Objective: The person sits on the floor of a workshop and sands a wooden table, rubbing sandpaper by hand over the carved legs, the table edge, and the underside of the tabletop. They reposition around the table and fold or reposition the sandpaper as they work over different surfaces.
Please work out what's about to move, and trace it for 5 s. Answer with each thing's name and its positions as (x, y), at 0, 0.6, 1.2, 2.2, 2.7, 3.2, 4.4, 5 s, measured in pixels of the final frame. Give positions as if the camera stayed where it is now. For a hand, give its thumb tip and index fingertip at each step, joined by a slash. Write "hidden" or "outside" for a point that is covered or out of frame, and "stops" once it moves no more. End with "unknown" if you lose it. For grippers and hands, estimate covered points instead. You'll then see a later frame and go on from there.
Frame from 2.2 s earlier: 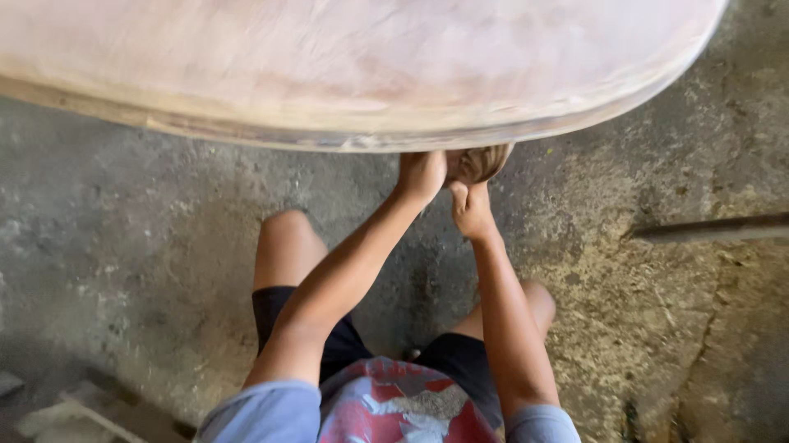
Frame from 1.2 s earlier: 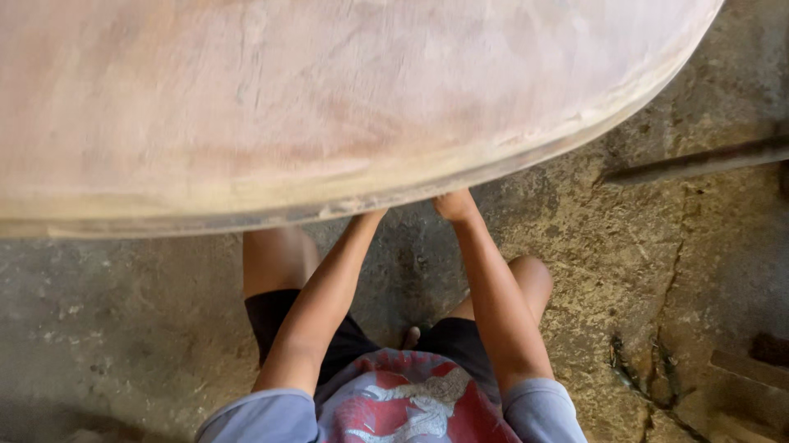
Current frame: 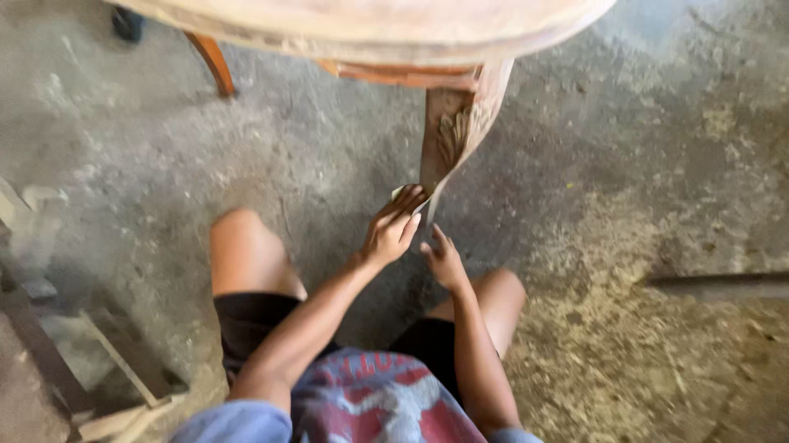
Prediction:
folded gray and yellow sandpaper: (407, 196) (410, 203) (412, 220) (442, 137) (434, 138) (422, 130) (461, 148) (440, 115)
left hand: (430, 200)/(435, 180) (387, 206)/(402, 207) (396, 224)/(390, 213) unknown
right hand: (415, 240)/(433, 216) (421, 243)/(425, 210) (417, 254)/(419, 228) (433, 98)/(462, 90) (426, 98)/(448, 100) (425, 94)/(447, 83) (470, 124)/(484, 99) (471, 114)/(467, 74)

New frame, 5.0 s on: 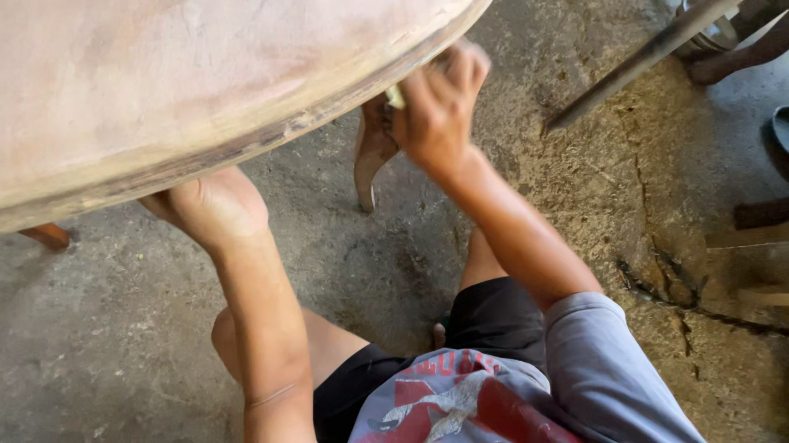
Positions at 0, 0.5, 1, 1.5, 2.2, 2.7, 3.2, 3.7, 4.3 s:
folded gray and yellow sandpaper: (394, 96) (411, 135) (363, 152) (420, 111) (422, 115) (450, 79) (343, 138) (340, 191) (451, 179)
left hand: (166, 142)/(123, 116) (201, 132)/(170, 110) (190, 144)/(180, 126) (187, 155)/(191, 137) (172, 151)/(144, 126) (181, 147)/(143, 125) (193, 145)/(156, 119) (245, 157)/(236, 141) (253, 131)/(244, 112)
right hand: (418, 78)/(403, 43) (374, 106)/(357, 83) (368, 118)/(367, 96) (372, 87)/(364, 83) (375, 110)/(361, 85) (422, 85)/(407, 65) (328, 132)/(321, 101) (328, 187)/(317, 167) (433, 169)/(431, 136)

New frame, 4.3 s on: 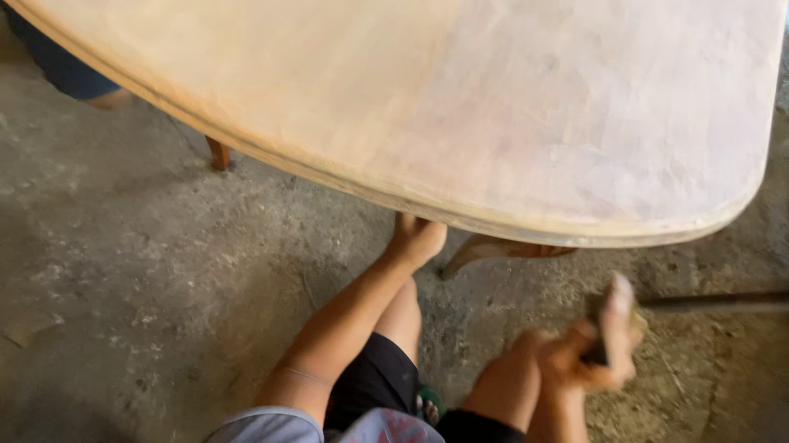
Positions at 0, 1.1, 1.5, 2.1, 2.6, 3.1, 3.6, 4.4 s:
folded gray and yellow sandpaper: (598, 330) (468, 226) (505, 241) (483, 240) (480, 255) (505, 292) (548, 280) (493, 272)
left hand: (443, 198)/(444, 181) (421, 166)/(414, 148) (425, 172)/(420, 155) (445, 183)/(443, 156) (450, 185)/(445, 163) (455, 189)/(452, 168) (464, 188)/(458, 166) (470, 272)/(464, 261)
right hand: (584, 312)/(602, 292) (472, 214)/(472, 192) (499, 240)/(497, 208) (484, 207)/(487, 195) (491, 228)/(491, 218) (509, 265)/(513, 252) (540, 275)/(548, 251) (503, 273)/(499, 260)

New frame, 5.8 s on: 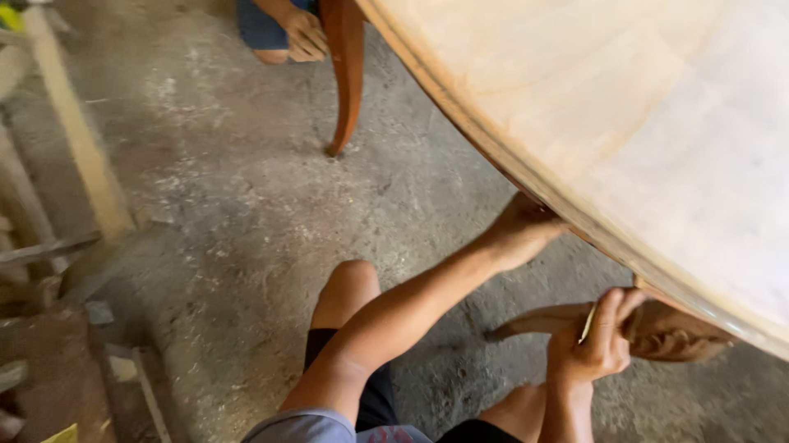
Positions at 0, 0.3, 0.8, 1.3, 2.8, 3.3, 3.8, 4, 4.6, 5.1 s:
folded gray and yellow sandpaper: (588, 324) (586, 313) (602, 340) (605, 356) (597, 333) (620, 315) (731, 392) (647, 333) (692, 331) (716, 344)
left hand: (588, 214)/(590, 210) (579, 216)/(584, 211) (575, 216)/(568, 227) (578, 219)/(578, 225) (567, 222)/(575, 205) (571, 216)/(574, 208) (549, 222)/(556, 204) (547, 221)/(550, 207) (570, 220)/(572, 216) (563, 222)/(554, 224)
right hand: (601, 305)/(625, 287) (610, 309)/(637, 292) (619, 311)/(626, 295) (601, 332)/(616, 306) (623, 310)/(641, 295) (662, 311)/(704, 304) (699, 357)/(730, 341) (698, 322)/(712, 314) (705, 298)/(726, 289) (735, 303)/(725, 296)

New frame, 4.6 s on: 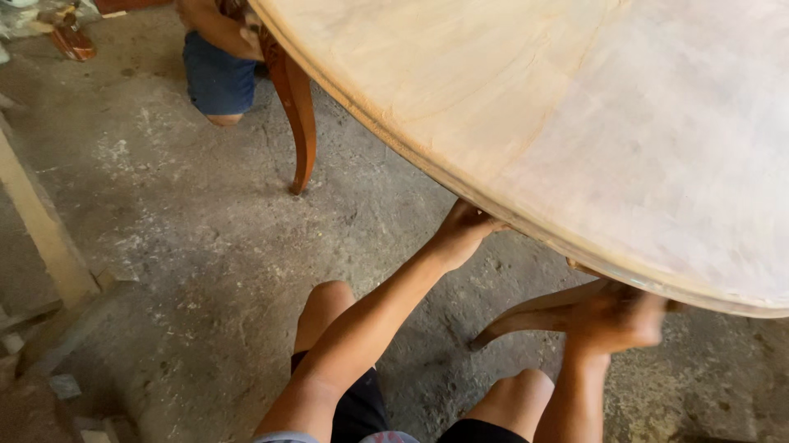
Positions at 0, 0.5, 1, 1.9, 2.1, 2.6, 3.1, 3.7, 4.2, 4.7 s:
folded gray and yellow sandpaper: (629, 298) (652, 306) (612, 297) (622, 320) (645, 315) (646, 313) (580, 298) (633, 308) (656, 319) (654, 324)
left hand: (512, 218)/(515, 215) (509, 222)/(502, 225) (513, 221)/(514, 209) (498, 220)/(498, 198) (509, 217)/(518, 187) (513, 223)/(510, 221) (505, 223)/(508, 208) (517, 222)/(513, 222) (504, 223)/(509, 211) (493, 223)/(499, 198)
right hand: (632, 267)/(647, 256) (657, 267)/(650, 263) (645, 267)/(639, 257) (624, 298)/(632, 289) (635, 292)/(642, 280) (634, 294)/(645, 277) (624, 282)/(628, 274) (638, 288)/(645, 273) (645, 291)/(644, 284) (642, 289)/(638, 286)

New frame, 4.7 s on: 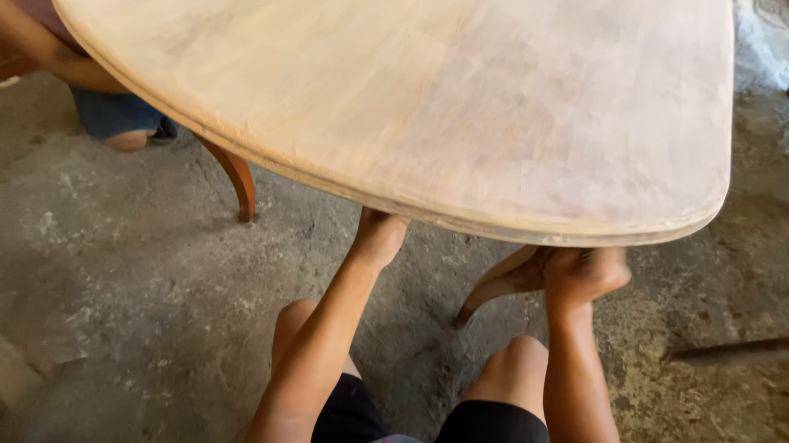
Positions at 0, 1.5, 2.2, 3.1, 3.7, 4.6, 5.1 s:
folded gray and yellow sandpaper: (587, 256) (526, 261) (560, 262) (621, 274) (574, 260) (536, 291) (613, 293)
left hand: (413, 201)/(414, 175) (391, 195)/(394, 163) (386, 197)/(392, 160) (390, 205)/(388, 161) (388, 206)/(386, 165) (393, 203)/(396, 171) (394, 205)/(391, 178)
right hand: (568, 226)/(566, 224) (548, 238)/(554, 233) (567, 256)/(579, 243) (598, 260)/(613, 244) (555, 251)/(569, 245) (529, 283)/(531, 251) (581, 266)/(588, 258)

